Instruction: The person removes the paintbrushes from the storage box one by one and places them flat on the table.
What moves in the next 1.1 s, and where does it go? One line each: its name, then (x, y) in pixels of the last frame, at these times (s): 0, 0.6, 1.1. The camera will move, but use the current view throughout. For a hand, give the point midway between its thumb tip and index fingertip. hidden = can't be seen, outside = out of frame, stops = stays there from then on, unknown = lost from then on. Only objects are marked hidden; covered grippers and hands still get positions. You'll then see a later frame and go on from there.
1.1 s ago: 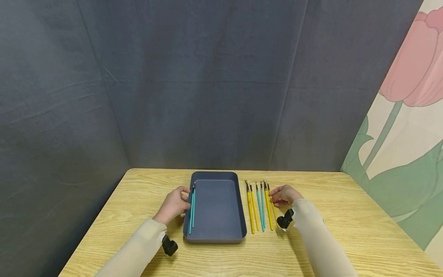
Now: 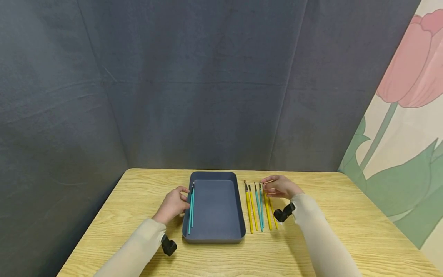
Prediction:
right hand: (267, 185) (243, 181) (219, 184)

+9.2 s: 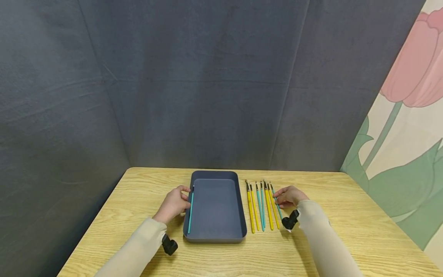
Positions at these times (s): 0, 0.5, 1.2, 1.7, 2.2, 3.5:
right hand: (280, 201) (280, 201) (281, 199) (275, 191) (253, 183) (199, 197)

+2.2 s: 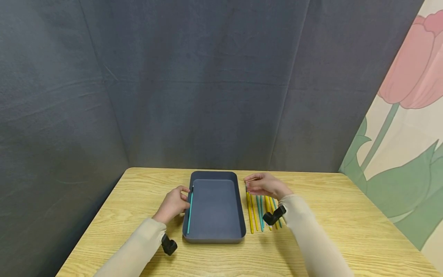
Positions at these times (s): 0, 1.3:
right hand: (251, 183) (199, 197)

